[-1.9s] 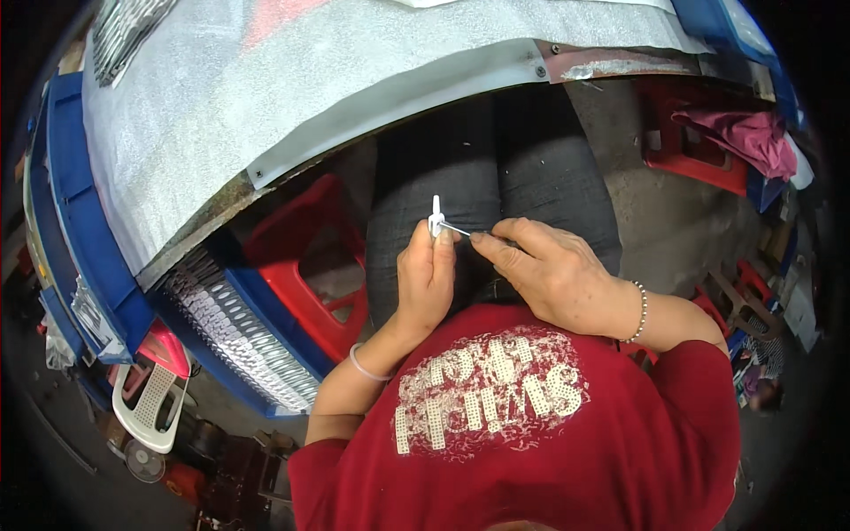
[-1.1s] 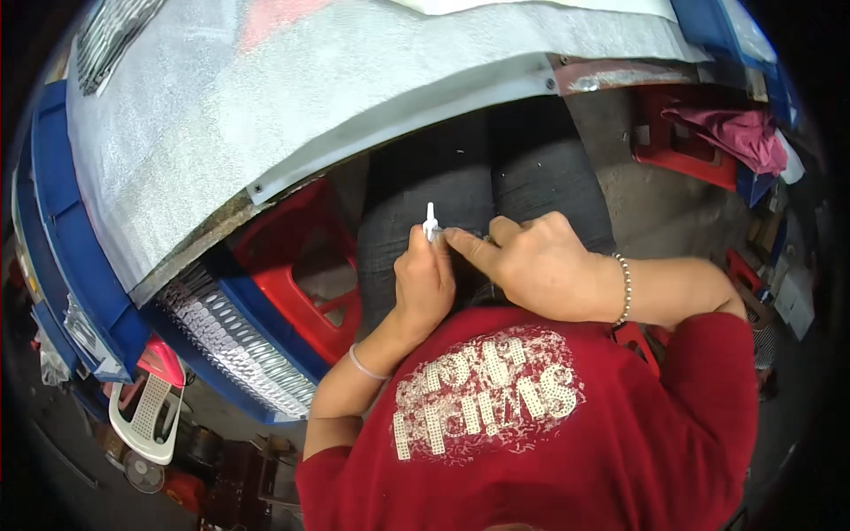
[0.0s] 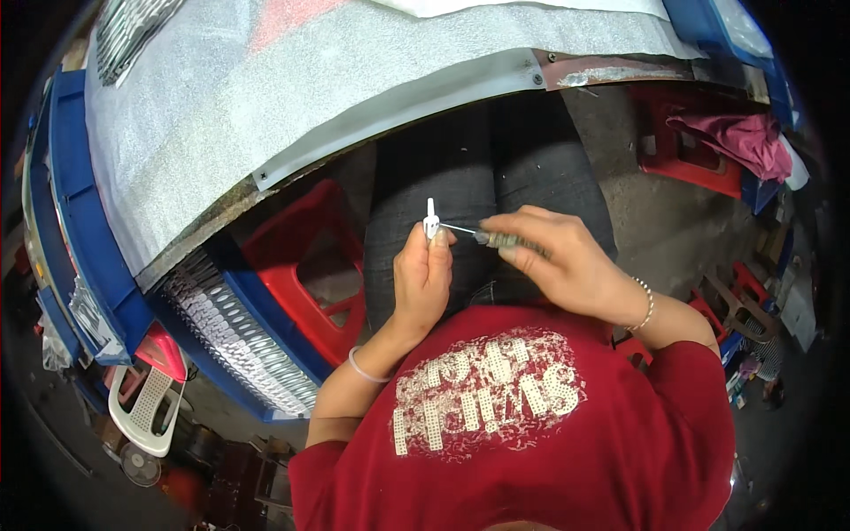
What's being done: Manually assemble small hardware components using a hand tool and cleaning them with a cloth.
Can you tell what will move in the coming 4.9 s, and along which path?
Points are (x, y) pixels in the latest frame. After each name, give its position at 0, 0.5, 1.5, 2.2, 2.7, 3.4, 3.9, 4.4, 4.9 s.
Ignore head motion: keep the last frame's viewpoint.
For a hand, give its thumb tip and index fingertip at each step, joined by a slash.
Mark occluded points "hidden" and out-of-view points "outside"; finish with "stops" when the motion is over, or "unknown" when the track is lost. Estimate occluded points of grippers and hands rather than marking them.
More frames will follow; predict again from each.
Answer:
metal drawing compass with white head: (430, 227) (434, 228) (434, 223) (456, 239) (466, 243) (455, 254) (455, 260) (446, 241) (441, 255)
small screwdriver: (490, 239) (486, 229) (488, 230) (492, 204) stops
left hand: (441, 235)/(450, 243) (442, 233)/(442, 235) (445, 229)/(440, 231) (455, 258)/(458, 244) (455, 259)/(455, 246) (447, 276)/(448, 266) (446, 282)/(447, 268) (431, 262)/(434, 247) (428, 279)/(430, 269)
right hand: (509, 254)/(488, 224) (491, 237)/(479, 221) (484, 244)/(465, 220) (448, 285)/(465, 294) (450, 284)/(461, 295) (442, 303)/(452, 312) (443, 309)/(458, 317) (431, 286)/(443, 299) (429, 303)/(441, 313)

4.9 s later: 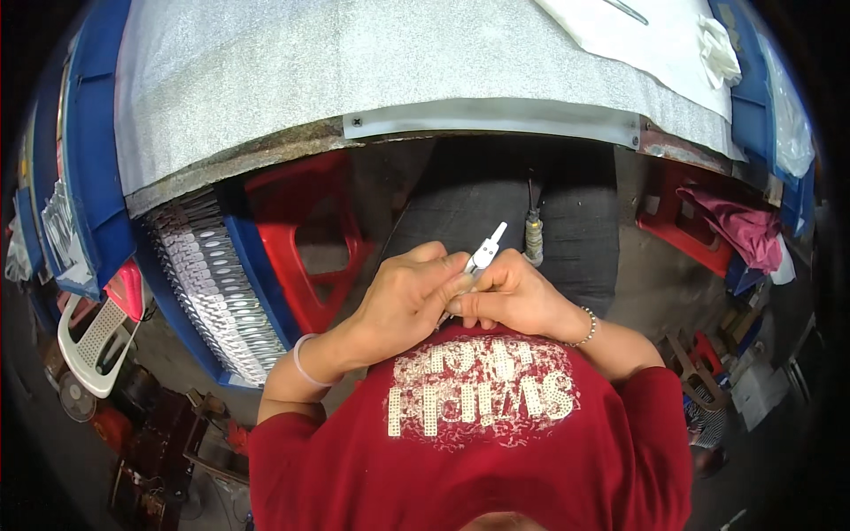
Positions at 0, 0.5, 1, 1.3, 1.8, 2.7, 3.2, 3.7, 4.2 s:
metal drawing compass with white head: (479, 260) (474, 263) (464, 242) (461, 250) (463, 244) (467, 232) stops
small screwdriver: (534, 224) (534, 224) (531, 227) (537, 282) (508, 264) (517, 259) (482, 236) (511, 258) (520, 261)
left hand: (464, 280)/(467, 270) (458, 276)/(488, 267) (468, 251)/(476, 254) (474, 260)/(483, 260) (472, 256)/(486, 254) (475, 241)/(465, 244) (471, 239)/(464, 239) (468, 241)/(475, 252) (470, 244)/(473, 250)
right hand: (454, 303)/(460, 316) (462, 306)/(466, 318) (523, 243)/(533, 206) (541, 305)/(541, 260) (533, 299)/(520, 270) (513, 275)/(500, 244) (508, 274)/(493, 240) (529, 295)/(522, 261) (526, 283)/(516, 255)

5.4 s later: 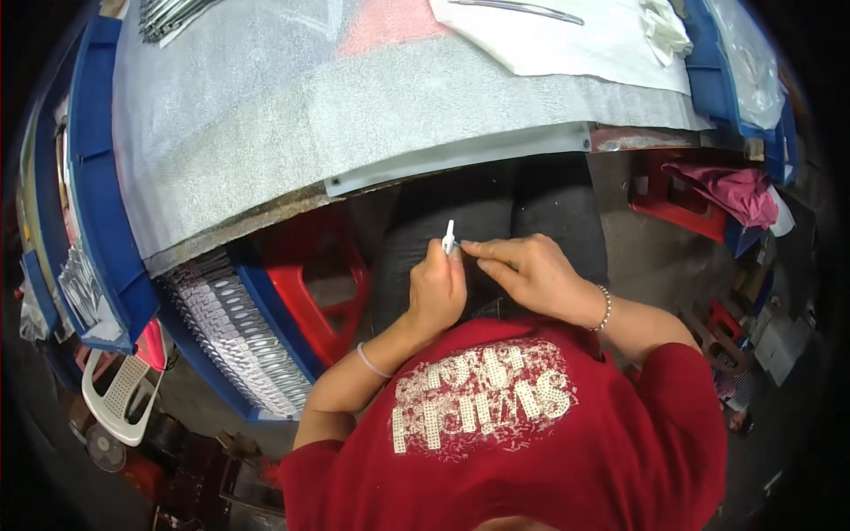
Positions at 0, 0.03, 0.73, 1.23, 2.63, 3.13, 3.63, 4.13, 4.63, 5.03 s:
metal drawing compass with white head: (448, 244) (448, 243) (463, 276) (450, 287) (441, 316) (412, 344) (358, 301) (261, 350) (267, 350) (270, 351)
small screwdriver: (464, 246) (464, 244) (520, 213) (520, 213) (520, 213) (520, 213) hidden hidden hidden hidden
small crumpled white cloth: (664, 28) (664, 28) (645, 16) (488, 230) (481, 259) (602, 133) outside stops
left hand: (458, 250)/(454, 253) (458, 250)/(454, 252) (450, 264)/(500, 272) (445, 306)/(443, 293) (441, 337)/(446, 324) (397, 339)/(430, 366) (351, 314)/(373, 288) (301, 391)/(293, 375) (308, 376)/(294, 369) (309, 375)/(295, 368)
right hand: (488, 267)/(471, 244) (487, 266)/(471, 243) (673, 29)/(669, 7) (517, 246)/(500, 228) (494, 290)/(481, 282) (628, 170)/(613, 152) (404, 322)/(388, 309) (266, 350)/(260, 341) (270, 349)/(267, 341) (274, 347)/(273, 340)

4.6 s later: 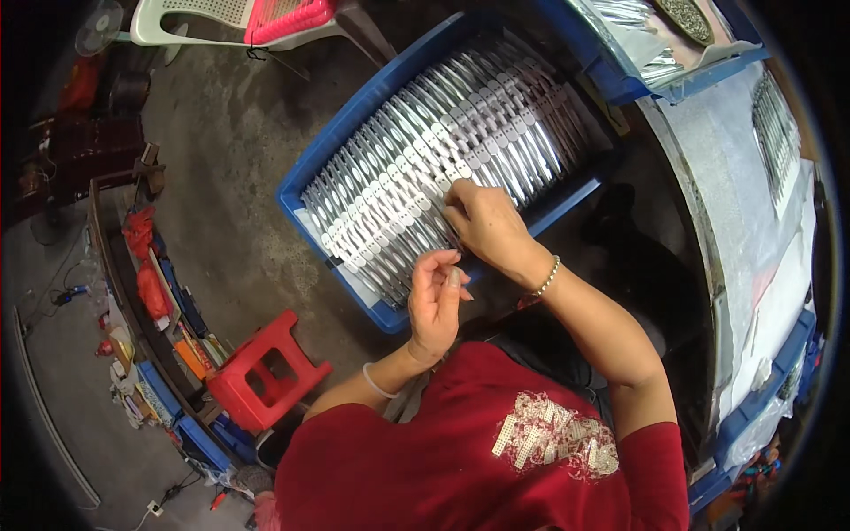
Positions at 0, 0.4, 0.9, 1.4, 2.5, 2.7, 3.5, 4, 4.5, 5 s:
metal drawing compass with white head: hidden hidden hidden hidden (706, 354) (643, 354) (625, 356) (618, 356) (613, 347) (616, 346)
small screwdriver: hidden hidden hidden (618, 369) (609, 354) (628, 366) (635, 390) (634, 392) (620, 385) (627, 379)
left hand: (456, 276)/(452, 254) (456, 277)/(452, 254) (514, 310)/(524, 299) (735, 307)/(749, 313) (709, 360)/(706, 351) (639, 366)/(640, 364) (624, 363)/(617, 373) (618, 366)/(610, 361) (611, 356)/(605, 352) (615, 355)/(609, 351)
right hand: (450, 209)/(455, 200) (455, 214)/(467, 211) (636, 309)/(638, 309) (612, 376)/(637, 364) (603, 358)/(624, 351) (629, 367)/(640, 354) (627, 415)/(648, 401) (637, 400)/(650, 385) (615, 402)/(631, 372) (623, 397)/(636, 366)

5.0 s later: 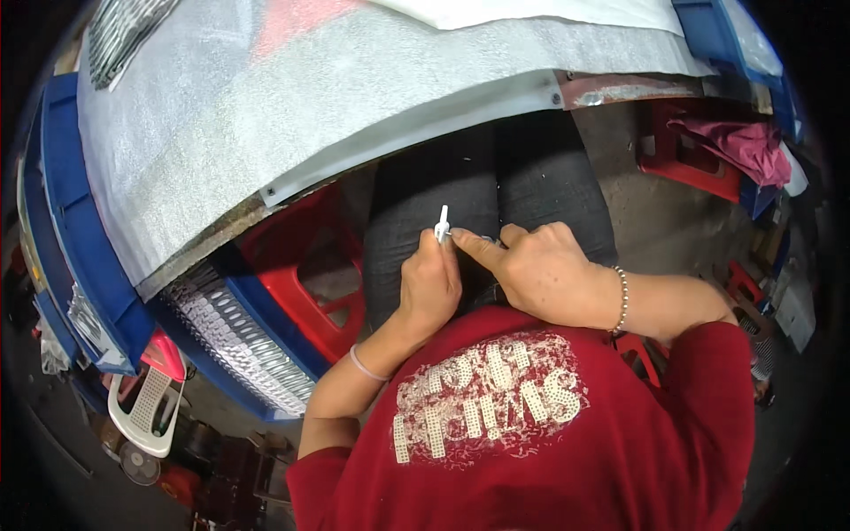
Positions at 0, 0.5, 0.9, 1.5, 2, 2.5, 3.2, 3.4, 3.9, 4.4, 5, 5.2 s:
small screwdriver: (487, 240) (487, 253) (485, 250) (497, 239) (487, 242) (472, 248) (479, 247) (460, 237) (484, 252) (488, 246) (479, 241) (461, 230)
left hand: (450, 239)/(444, 243) (445, 242)/(450, 249) (447, 243)/(457, 256) (449, 239)/(444, 243) (447, 234)/(444, 238) (446, 240)/(456, 251) (454, 241)/(448, 245) (454, 235)/(448, 242) (443, 239)/(452, 246) (449, 240)/(453, 246) (449, 239)/(448, 245) (450, 233)/(446, 239)
right hand: (503, 264)/(461, 234) (511, 278)/(497, 249) (518, 276)/(498, 252) (491, 257)/(479, 227) (490, 256)/(476, 231) (508, 285)/(484, 257) (497, 279)/(469, 250) (502, 268)/(472, 243) (507, 284)/(489, 250) (509, 268)/(491, 237) (500, 272)/(469, 238) (494, 253)/(473, 232)

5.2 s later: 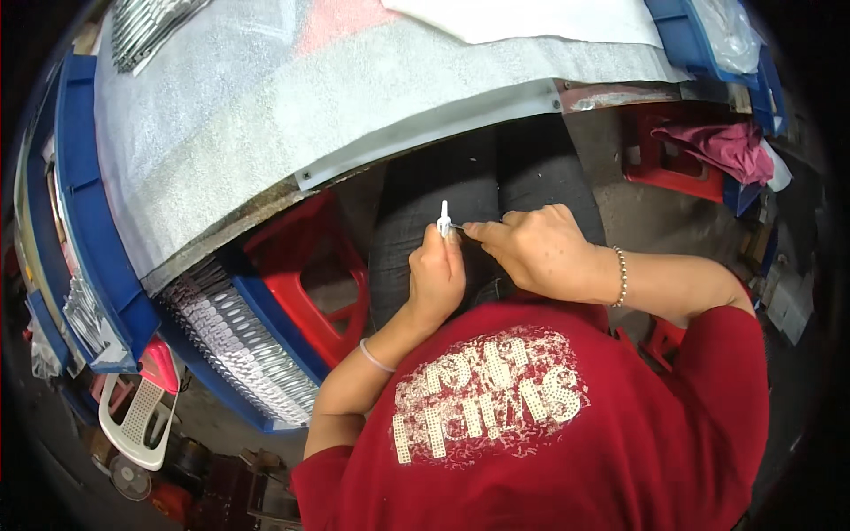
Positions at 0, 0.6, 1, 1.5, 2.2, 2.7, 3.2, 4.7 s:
metal drawing compass with white head: (444, 227) (456, 249) (472, 261) (469, 247) (454, 244) (453, 254) (455, 263) (423, 252)
small screwdriver: (464, 228) (515, 232) stops
left hand: (453, 233)/(448, 239) (470, 259)/(475, 244) (470, 276)/(467, 260) (464, 264)/(464, 253) (448, 257)/(448, 243) (446, 275)/(443, 265) (448, 288)/(443, 279) (424, 267)/(418, 246)
right hand: (497, 247)/(477, 229) (480, 284)/(475, 269) (468, 301)/(489, 304) (458, 290)/(469, 300) (446, 285)/(464, 295) (442, 301)/(454, 309) (446, 313)/(455, 320) outside

